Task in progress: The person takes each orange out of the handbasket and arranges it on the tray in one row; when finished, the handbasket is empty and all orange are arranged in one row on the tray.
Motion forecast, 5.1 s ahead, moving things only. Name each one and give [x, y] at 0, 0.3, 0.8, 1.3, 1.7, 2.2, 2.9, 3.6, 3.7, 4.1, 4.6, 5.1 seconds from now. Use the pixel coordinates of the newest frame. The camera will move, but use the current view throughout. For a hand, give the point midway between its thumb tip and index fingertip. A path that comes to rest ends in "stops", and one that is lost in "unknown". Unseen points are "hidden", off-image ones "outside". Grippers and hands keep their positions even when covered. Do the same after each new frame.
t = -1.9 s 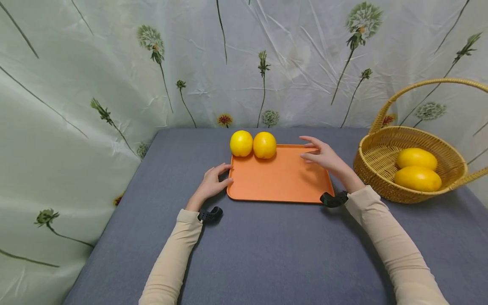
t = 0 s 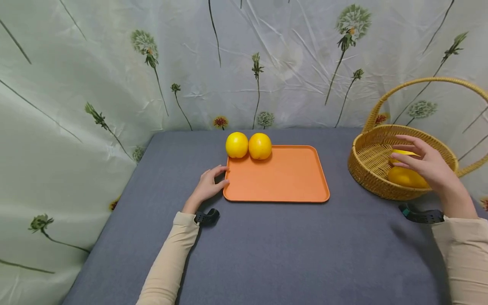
orange: [409, 177] [409, 177] [409, 177] [402, 176] [400, 176] [395, 174] [390, 163] [388, 155] [388, 155] [386, 152] [377, 148] [362, 144]
right hand: [394, 147] [408, 146] [418, 147] [402, 155] [398, 162] [391, 165] [390, 152] [391, 146] [391, 145] [390, 143] [381, 140] [366, 136]

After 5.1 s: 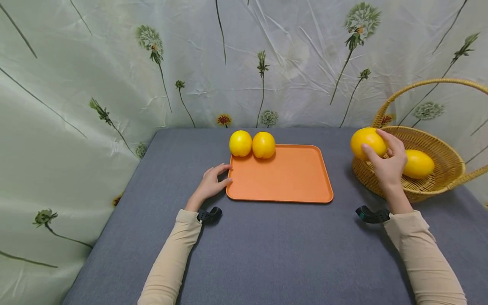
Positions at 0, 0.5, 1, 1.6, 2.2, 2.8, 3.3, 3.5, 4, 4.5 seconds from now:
orange: [368, 145] [356, 142] [338, 142] [323, 143] [315, 141] [306, 143] [301, 146] [300, 148] [300, 150] [294, 148]
right hand: [372, 137] [358, 135] [339, 135] [322, 137] [313, 135] [304, 137] [299, 139] [297, 141] [304, 142] [296, 143]

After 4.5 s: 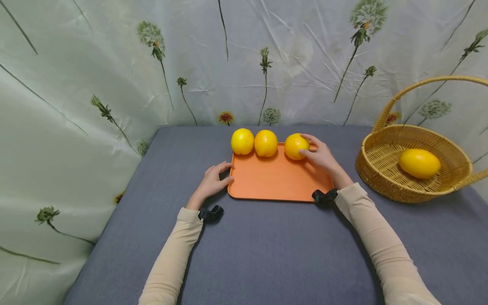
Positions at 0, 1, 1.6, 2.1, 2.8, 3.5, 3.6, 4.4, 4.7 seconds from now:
right hand: [299, 142] [292, 141] [299, 141] [307, 141] [328, 141] [355, 135] [359, 135] [395, 136] [411, 139]

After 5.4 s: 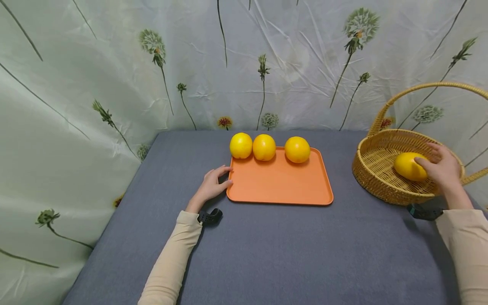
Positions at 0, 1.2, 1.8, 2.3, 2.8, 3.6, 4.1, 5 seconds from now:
orange: [412, 167] [400, 168] [398, 166] [395, 162] [392, 157] [381, 148] [369, 145] [351, 143]
right hand: [425, 148] [401, 155] [398, 154] [396, 149] [394, 145] [384, 138] [373, 136] [353, 135]

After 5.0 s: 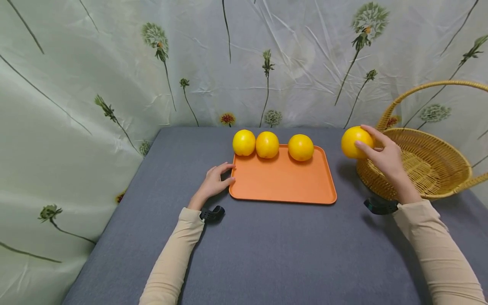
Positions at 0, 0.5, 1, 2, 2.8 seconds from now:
orange: [357, 142] [345, 143] [331, 146] [316, 151] hidden
right hand: [359, 134] [347, 134] [331, 137] [313, 140] unknown

